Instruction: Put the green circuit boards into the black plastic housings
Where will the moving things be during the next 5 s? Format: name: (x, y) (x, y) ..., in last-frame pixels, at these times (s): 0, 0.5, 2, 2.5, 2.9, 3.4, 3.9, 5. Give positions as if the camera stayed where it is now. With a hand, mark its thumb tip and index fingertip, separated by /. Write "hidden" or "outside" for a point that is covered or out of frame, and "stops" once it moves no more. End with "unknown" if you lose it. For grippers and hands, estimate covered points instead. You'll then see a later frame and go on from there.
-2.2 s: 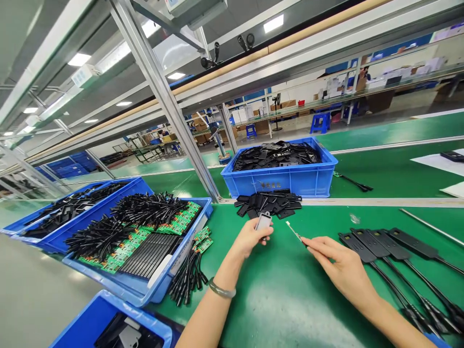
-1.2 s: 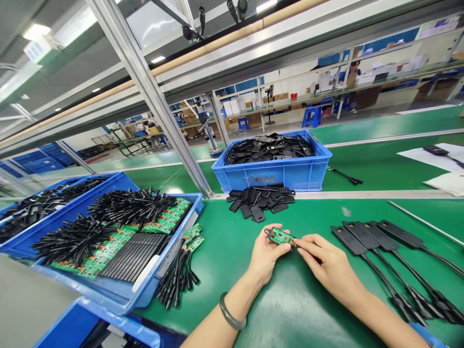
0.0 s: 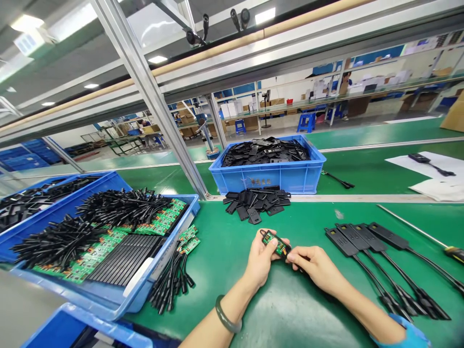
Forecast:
black plastic housing base: (275, 243) (274, 242) (278, 243) (273, 239) (280, 240) (279, 240) (285, 247) (291, 251)
black plastic housing cover: hidden hidden hidden (272, 213) (297, 236) (301, 238) (292, 249) (294, 249)
left hand: (278, 238)/(274, 235) (279, 239)/(275, 235) (292, 250)/(287, 244) (292, 250)/(283, 239) (295, 252)/(288, 243) (296, 255)/(286, 241) (306, 275)/(298, 250) (308, 266)/(301, 249)
right hand: (287, 255)/(293, 271) (285, 251)/(297, 267) (333, 209)/(333, 212) (273, 219)/(270, 217) (301, 236)/(298, 239) (304, 240)/(301, 234) (293, 240)/(292, 235) (293, 237)/(291, 243)

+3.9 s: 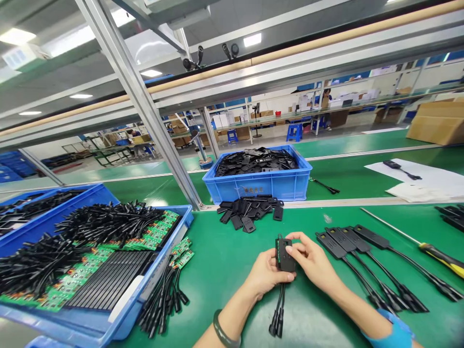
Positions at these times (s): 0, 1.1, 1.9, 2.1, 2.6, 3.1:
black plastic housing cover: (286, 255) (288, 255) (320, 247) stops
yellow-handled screwdriver: (412, 240) (412, 240) (403, 227) (401, 225) (329, 194) (328, 192)
left hand: (300, 280)/(292, 255) (302, 271)/(295, 255) (286, 257)/(276, 238) (285, 257)/(276, 238) (287, 260)/(280, 244) (290, 262)/(284, 246)

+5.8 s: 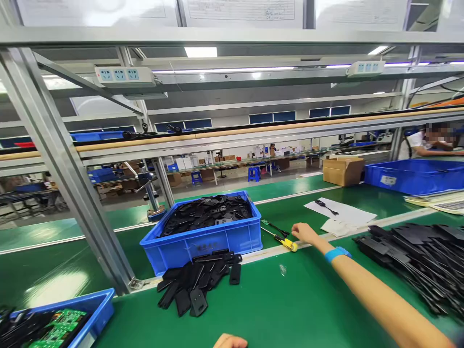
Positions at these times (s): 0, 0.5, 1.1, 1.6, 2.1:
green circuit board with black cable: (266, 222) (284, 208) outside outside outside
right hand: (291, 232)/(294, 231) (286, 218)/(287, 227) outside outside outside

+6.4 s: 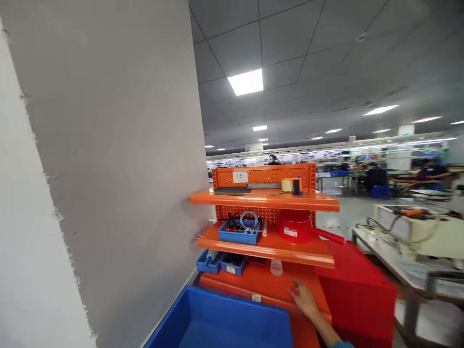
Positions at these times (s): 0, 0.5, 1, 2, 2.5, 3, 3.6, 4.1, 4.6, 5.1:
clear squeeze bottle with blue nozzle: (276, 267) (283, 271) outside outside (283, 273) (278, 269) stops
right hand: (288, 283)/(288, 280) (279, 271)/(281, 270) outside/(337, 335) outside (280, 269)/(282, 267) (275, 343)/(265, 342) outside outside outside outside

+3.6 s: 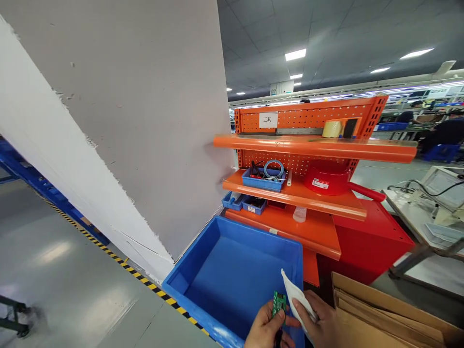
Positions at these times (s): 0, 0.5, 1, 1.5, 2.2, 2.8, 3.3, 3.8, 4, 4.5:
green circuit board with black cable: (279, 305) (268, 318) (267, 317) (273, 311) (265, 306) (263, 323) (261, 323) (257, 324) (256, 323) (258, 328)
white cloth glove: (297, 301) (279, 307) (278, 305) (295, 306) (295, 307) (274, 315) (269, 312) (265, 311) (270, 320) (269, 319)
left hand: (284, 307)/(288, 309) (282, 312)/(285, 325) (281, 310)/(289, 320) (277, 314)/(286, 320) (269, 308)/(279, 313) (274, 316)/(279, 337) (273, 318)/(274, 343) (270, 320)/(273, 342) (268, 320)/(271, 340) (272, 323)/(274, 347)
right hand: (294, 301)/(292, 308) (284, 322)/(271, 307) (287, 315)/(272, 304) (296, 299)/(292, 310) (294, 297)/(293, 307) (285, 315)/(275, 322) (277, 317)/(267, 320) (276, 316)/(265, 319) (282, 320)/(273, 326) (278, 324)/(268, 329)

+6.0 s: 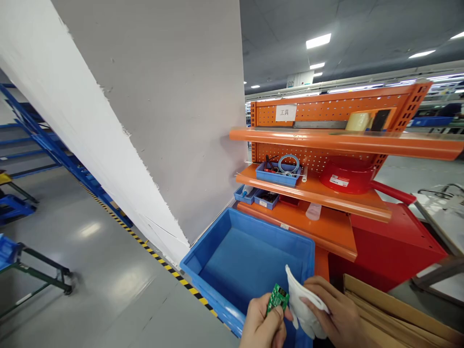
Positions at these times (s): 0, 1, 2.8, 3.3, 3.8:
green circuit board with black cable: (278, 300) (276, 308) (271, 300) (276, 302) (271, 310)
white cloth glove: (304, 304) (289, 306) (286, 298) (296, 296) (284, 303)
right hand: (313, 301)/(300, 297) (302, 313)/(288, 309) (294, 303)/(281, 300) (295, 297)/(289, 305) (299, 311)/(282, 304)

